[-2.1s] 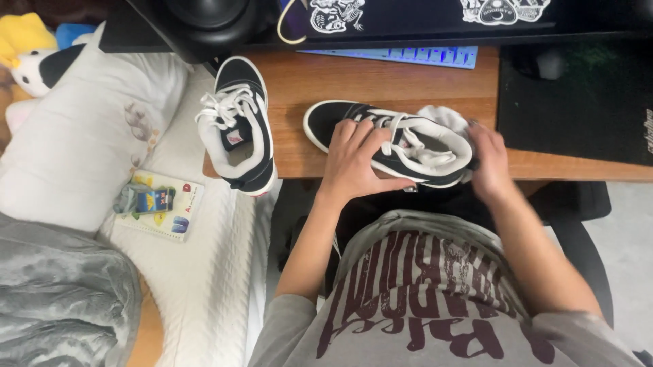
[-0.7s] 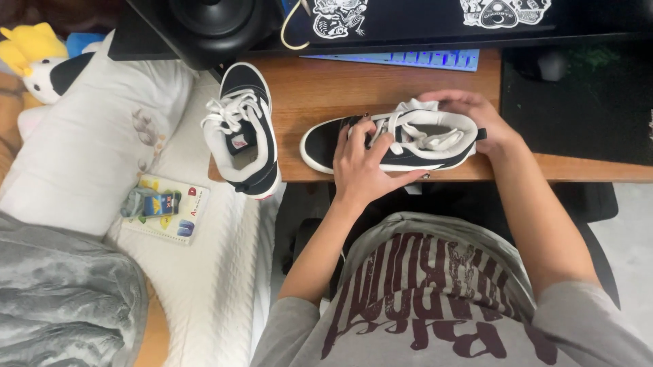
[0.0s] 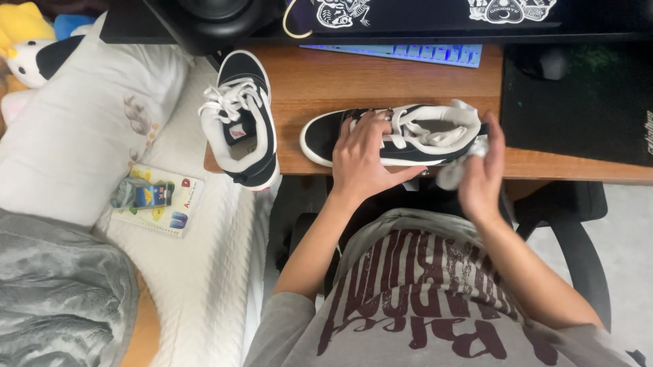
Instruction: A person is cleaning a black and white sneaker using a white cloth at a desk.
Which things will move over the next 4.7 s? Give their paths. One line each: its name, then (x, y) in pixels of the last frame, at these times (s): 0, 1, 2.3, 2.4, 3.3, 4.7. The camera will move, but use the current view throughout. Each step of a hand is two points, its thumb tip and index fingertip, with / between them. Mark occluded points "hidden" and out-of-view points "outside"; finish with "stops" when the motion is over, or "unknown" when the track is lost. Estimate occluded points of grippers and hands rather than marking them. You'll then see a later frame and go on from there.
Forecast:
white cleaning cloth: (465, 158) (472, 120) (463, 111) (458, 106) (456, 165) (471, 164)
right hand: (473, 161)/(493, 114) (474, 143)/(488, 104) (499, 95)/(458, 94) (476, 89)/(451, 91) (452, 170)/(465, 134) (461, 166)/(431, 125)

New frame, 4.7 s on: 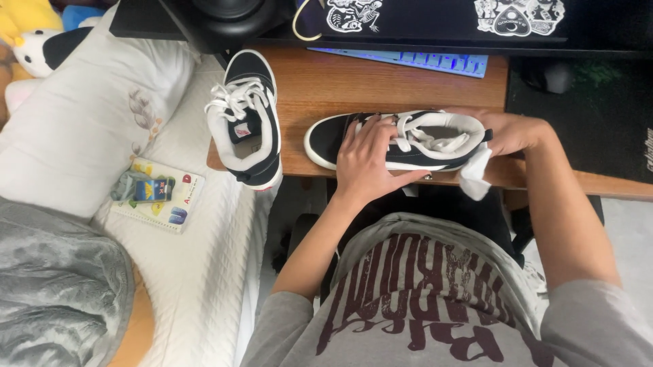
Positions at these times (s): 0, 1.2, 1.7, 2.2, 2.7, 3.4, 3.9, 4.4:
white cleaning cloth: (474, 170) (461, 166) (455, 167) (469, 160) (447, 169) (479, 155) (459, 172) (465, 172)
right hand: (465, 172)/(436, 130) (459, 175)/(443, 125) (441, 167)/(447, 139) (465, 170)/(435, 124) (419, 161)/(457, 125) (470, 160)/(445, 115) (451, 167)/(469, 157) (462, 164)/(473, 151)

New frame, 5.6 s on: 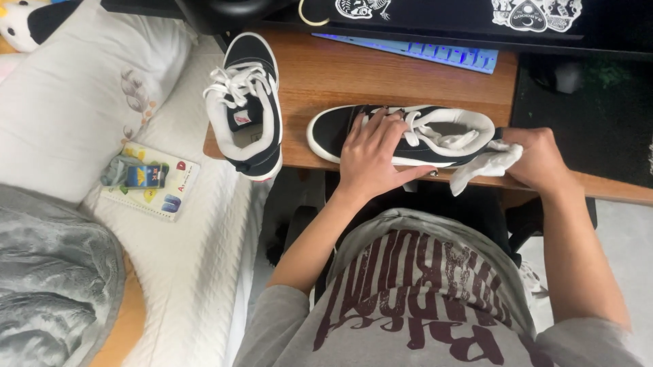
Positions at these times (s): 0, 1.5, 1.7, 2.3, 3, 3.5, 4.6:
white cleaning cloth: (487, 165) (479, 164) (460, 165) (466, 157) (474, 135) (465, 157) (468, 152)
left hand: (435, 170)/(404, 132) (435, 170)/(403, 130) (433, 167)/(404, 129) (433, 165)/(402, 127) (434, 167)/(404, 129) (435, 167)/(405, 128) (422, 166)/(400, 126)
right hand: (501, 150)/(518, 160) (471, 164)/(482, 138) (442, 172)/(464, 137) (441, 172)/(464, 101) (480, 127)/(494, 122) (442, 171)/(465, 102) (449, 157)/(467, 105)

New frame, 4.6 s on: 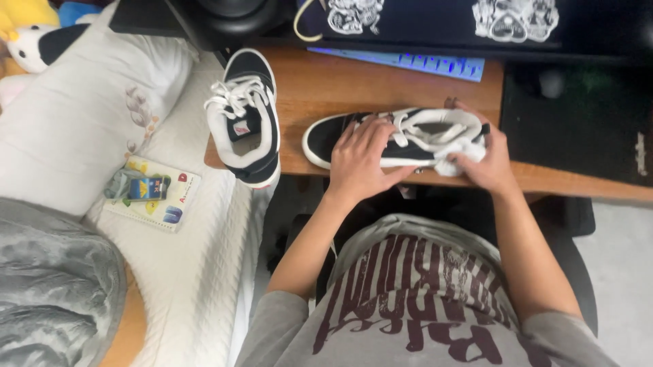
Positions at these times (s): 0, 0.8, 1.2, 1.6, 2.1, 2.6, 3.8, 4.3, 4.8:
black and white sneaker: (395, 140) (400, 139) (410, 136) (426, 142) (426, 134) (428, 134) (429, 131) stops
white cleaning cloth: (461, 155) (486, 131) (482, 134) (470, 137) (480, 103) (431, 109) (432, 113) (471, 84) (391, 135)
left hand: (417, 169)/(394, 131) (366, 179)/(348, 120) (364, 188)/(354, 123) (390, 194)/(370, 146) (395, 183)/(368, 148) (385, 181)/(365, 156) (389, 179)/(367, 159) (390, 182)/(370, 155) (388, 183)/(368, 154)
right hand: (443, 160)/(459, 110) (490, 125)/(494, 118) (480, 141)/(503, 119) (450, 168)/(464, 118) (482, 115)/(478, 93) (427, 142)/(421, 99) (419, 140)/(408, 123) (488, 104)/(483, 86) (377, 165)/(366, 153)

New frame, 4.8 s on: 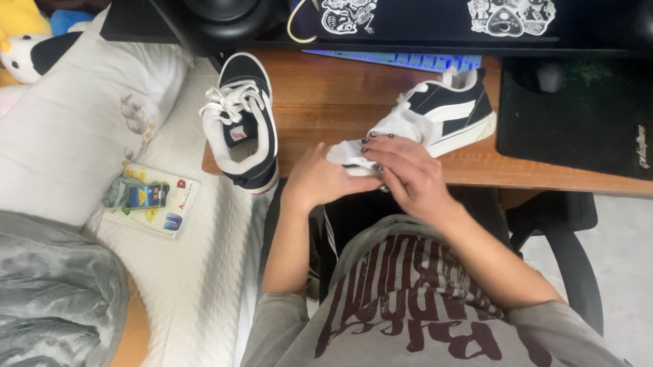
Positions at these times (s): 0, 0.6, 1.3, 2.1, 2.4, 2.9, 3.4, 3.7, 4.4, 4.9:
white cleaning cloth: (388, 136) (453, 82) (444, 85) (369, 134) (456, 86) (397, 104) (383, 138) (393, 119) (386, 124) (356, 145)
left hand: (386, 184)/(365, 155) (388, 171)/(357, 150) (385, 175)/(357, 150) (386, 182)/(362, 157) (386, 186)/(367, 154) (391, 193)/(368, 157) (381, 186)/(366, 155) (379, 191)/(369, 151) (381, 193)/(373, 141) (390, 203)/(374, 158)
right hand: (374, 166)/(363, 154) (463, 107)/(456, 89) (468, 113)/(451, 87) (402, 162)/(376, 147) (481, 106)/(464, 91) (411, 128)/(405, 123) (409, 153)/(393, 146) (418, 138)/(405, 128) (411, 139)/(394, 132) (381, 157)/(360, 156)

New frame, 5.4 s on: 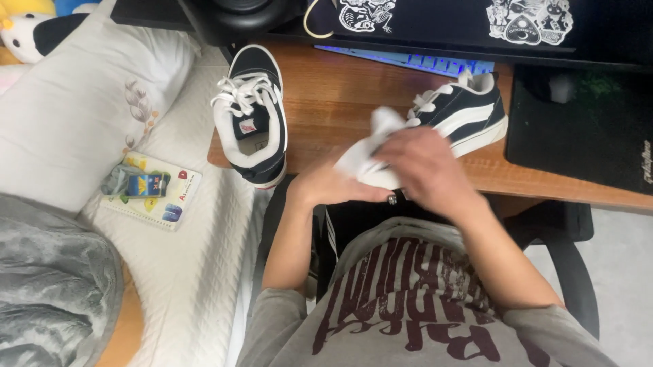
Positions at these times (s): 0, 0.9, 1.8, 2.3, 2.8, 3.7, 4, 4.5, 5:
white cleaning cloth: (371, 150) (404, 141) (525, 103) (468, 92) (527, 91) (476, 118) (515, 92) (390, 164) (515, 85)
left hand: (393, 201)/(379, 147) (405, 198)/(389, 157) (392, 201)/(383, 156) (391, 198)/(378, 145) (391, 199)/(379, 144) (399, 202)/(383, 159) (392, 202)/(385, 150) (397, 208)/(398, 165) (403, 215)/(388, 165)
right hand: (387, 162)/(372, 160) (417, 168)/(384, 157) (529, 118)/(521, 91) (480, 128)/(474, 95) (529, 110)/(557, 84) (465, 125)/(475, 125) (512, 109)/(508, 104) (396, 178)/(391, 165) (516, 94)/(507, 96)

